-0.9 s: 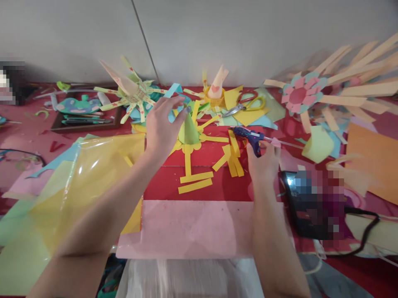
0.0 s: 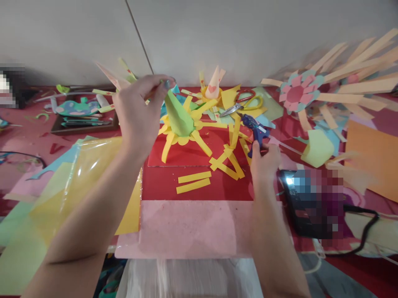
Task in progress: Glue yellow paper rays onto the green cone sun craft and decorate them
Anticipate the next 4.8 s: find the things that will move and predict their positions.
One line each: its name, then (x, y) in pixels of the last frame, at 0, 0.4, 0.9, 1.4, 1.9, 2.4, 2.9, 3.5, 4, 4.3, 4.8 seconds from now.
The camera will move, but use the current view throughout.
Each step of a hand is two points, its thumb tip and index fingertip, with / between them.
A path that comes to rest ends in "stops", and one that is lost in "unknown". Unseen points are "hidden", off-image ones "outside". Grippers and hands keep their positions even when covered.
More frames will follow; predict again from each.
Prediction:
green cone sun craft with yellow rays: (181, 121) (184, 126) (186, 133) stops
blue hot glue gun: (254, 129) (253, 133) (251, 136) (249, 138) (249, 138) (249, 138) (249, 138) (249, 138) (249, 138) (249, 138) (244, 136)
yellow paper strip: (224, 169) (224, 169) (224, 169) (219, 165) (228, 166) (205, 163) (193, 160) (188, 166) stops
left hand: (166, 85)/(177, 81) (179, 91)/(186, 89) (186, 103)/(187, 93) (157, 133)/(161, 130) (169, 155)/(170, 147) (173, 159)/(171, 152) (176, 156)/(173, 149) (176, 157)/(175, 151) (181, 159)/(182, 156) (179, 158)/(182, 157) (177, 158)/(182, 157)
right hand: (257, 142)/(257, 146) (257, 143)/(257, 147) (240, 145)/(240, 152) (222, 164)/(224, 166) (222, 159)/(232, 162) (202, 159)/(211, 152) (190, 155)/(199, 152) (188, 158)/(194, 155) (221, 142)/(221, 149) (258, 141)/(260, 142) (246, 146)/(256, 150)

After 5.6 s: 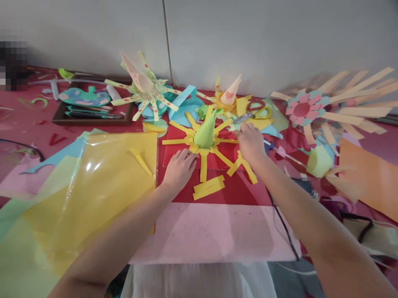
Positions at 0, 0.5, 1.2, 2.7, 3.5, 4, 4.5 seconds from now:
blue hot glue gun: (267, 146) (267, 146) (267, 146) (263, 139) (269, 138) (302, 136) (256, 143)
left hand: (194, 159)/(197, 157) (193, 159)/(197, 158) (194, 159)/(197, 157) (194, 160)/(198, 158) (242, 169)/(247, 155) (249, 168)/(250, 153) (201, 161)/(203, 155)
right hand: (239, 135)/(233, 140) (243, 133)/(243, 137) (272, 149)/(278, 156) (257, 141)/(268, 145) (255, 145)/(269, 146) (273, 141)/(286, 142) (241, 150)/(253, 146)

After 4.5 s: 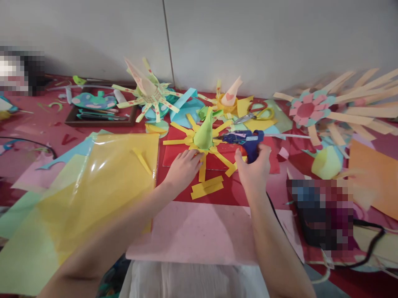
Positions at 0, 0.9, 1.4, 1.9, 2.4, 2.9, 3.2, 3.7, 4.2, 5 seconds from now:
blue hot glue gun: (246, 142) (230, 147) (228, 148) (228, 148) (228, 148) (228, 148) (227, 148) (227, 147) (227, 145) (288, 139)
yellow paper strip: (202, 170) (201, 172) (197, 180) stops
left hand: (200, 161)/(202, 155) (204, 173)/(207, 161) (202, 171)/(206, 168) stops
right hand: (239, 151)/(251, 146) (228, 158)/(239, 152) (226, 157)/(238, 154) (227, 155)/(238, 155) (228, 156)/(238, 155) (229, 156)/(238, 155) (229, 157)/(238, 156) (226, 157)/(239, 156) (229, 156)/(241, 155) (284, 148)/(300, 154)

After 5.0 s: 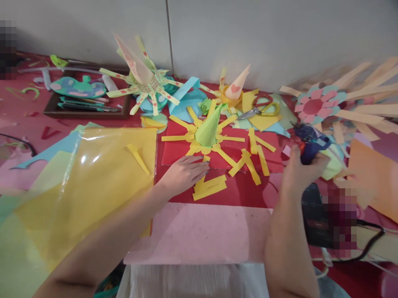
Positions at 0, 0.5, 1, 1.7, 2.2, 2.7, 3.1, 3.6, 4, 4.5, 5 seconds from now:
blue hot glue gun: (310, 141) (301, 144) (287, 143) (286, 147) stops
yellow paper strip: (266, 144) (266, 144) (266, 144) (264, 145) (288, 139) (248, 141) (217, 156) (216, 158) (216, 160) (209, 160) (204, 162)
left hand: (205, 171)/(208, 169) (205, 171)/(208, 169) (204, 170)/(208, 169) (208, 178)/(211, 169) (194, 173)/(209, 173) (204, 167)/(206, 165) (212, 176)/(205, 177) (206, 174)/(205, 179) (209, 176)/(205, 180) (204, 169)/(198, 176) (203, 166)/(198, 171)
right hand: (292, 147)/(309, 154) (289, 148)/(298, 154) (279, 147)/(281, 145) (267, 151)/(267, 152) (280, 148)/(282, 148) (236, 154)/(242, 150) (210, 172)/(218, 168) (216, 163)/(222, 160) (217, 161)/(222, 161) (211, 161)/(215, 163) (209, 161)/(214, 162)

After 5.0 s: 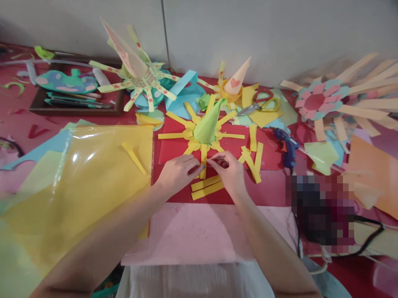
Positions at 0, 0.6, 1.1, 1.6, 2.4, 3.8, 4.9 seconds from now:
left hand: (201, 165)/(196, 170) (201, 167)/(206, 159) stops
right hand: (208, 159)/(213, 161) (215, 158)/(212, 155) (214, 160)/(209, 154) (216, 159)/(210, 154) (216, 158)/(210, 154) (209, 154)/(206, 146) (211, 156)/(205, 150)

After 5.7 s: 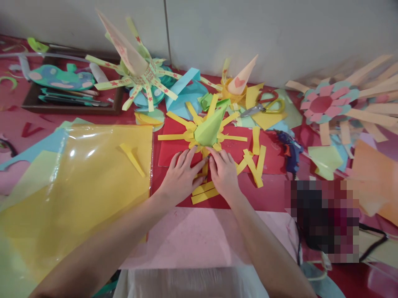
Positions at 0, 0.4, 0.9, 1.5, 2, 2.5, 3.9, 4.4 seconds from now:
green cone sun craft with yellow rays: (208, 130) (208, 130) (208, 130) (208, 130) (208, 130) (208, 130) (206, 131) (216, 122)
right hand: (212, 158)/(205, 148) (213, 159)/(206, 152) (212, 158)/(205, 148) (215, 158)/(208, 149) (215, 158)/(207, 150) (214, 159)/(207, 154) (209, 102)/(214, 102) (246, 78)/(239, 101)

